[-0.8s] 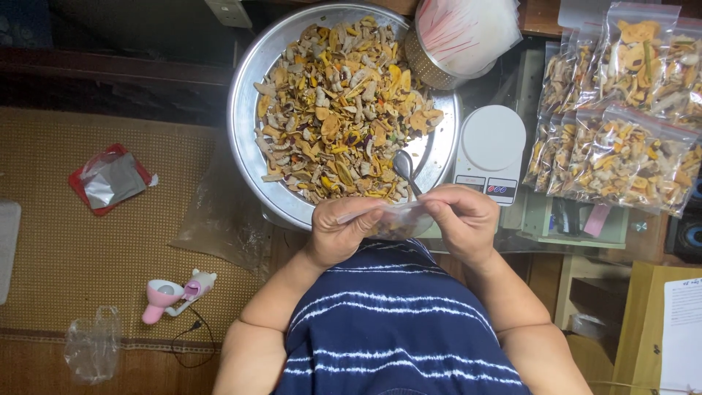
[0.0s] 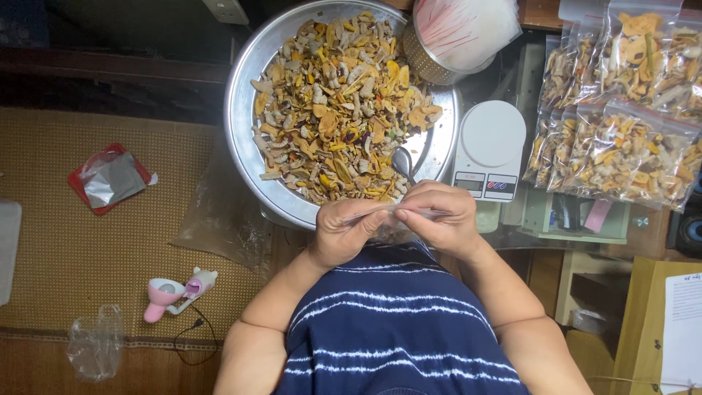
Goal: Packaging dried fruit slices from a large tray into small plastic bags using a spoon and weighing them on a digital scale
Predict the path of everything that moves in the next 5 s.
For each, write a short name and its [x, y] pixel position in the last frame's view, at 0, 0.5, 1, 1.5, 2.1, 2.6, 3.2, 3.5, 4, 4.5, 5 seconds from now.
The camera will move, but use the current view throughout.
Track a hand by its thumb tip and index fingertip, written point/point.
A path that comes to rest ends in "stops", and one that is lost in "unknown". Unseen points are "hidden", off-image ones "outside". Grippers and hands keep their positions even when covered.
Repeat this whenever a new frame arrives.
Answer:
clear zip bag of dried fruit: [389, 225] [386, 217] [387, 218] [385, 218] [375, 184] [367, 177] [370, 182] [373, 178] [378, 192] [376, 199] [377, 202]
left hand: [387, 215]/[390, 207] [370, 203]/[378, 198] [373, 205]/[379, 201] [373, 199]/[380, 197] [354, 173]/[359, 160] [363, 183]/[360, 171] [343, 164]/[363, 162] [364, 182]/[363, 162] [373, 202]/[361, 164] [370, 193]/[365, 180] [367, 194]/[365, 189]
right hand: [397, 212]/[400, 214] [408, 206]/[410, 199] [412, 205]/[412, 200] [398, 204]/[400, 199] [383, 194]/[387, 188] [378, 209]/[387, 172] [382, 218]/[386, 175] [376, 220]/[383, 191] [377, 221]/[382, 199] stops

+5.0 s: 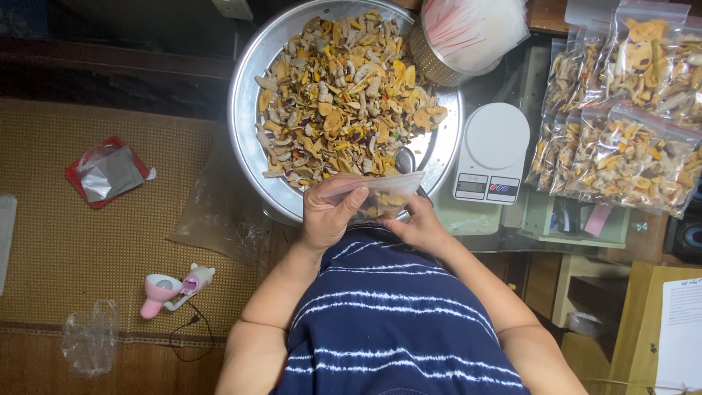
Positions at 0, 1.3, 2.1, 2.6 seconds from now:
left hand: [370, 191]/[368, 186] [383, 205]/[379, 197] [358, 193]/[360, 187] [371, 193]/[373, 188]
right hand: [377, 221]/[382, 199] [397, 203]/[401, 198] [408, 189]/[413, 186] [406, 190]/[412, 185]

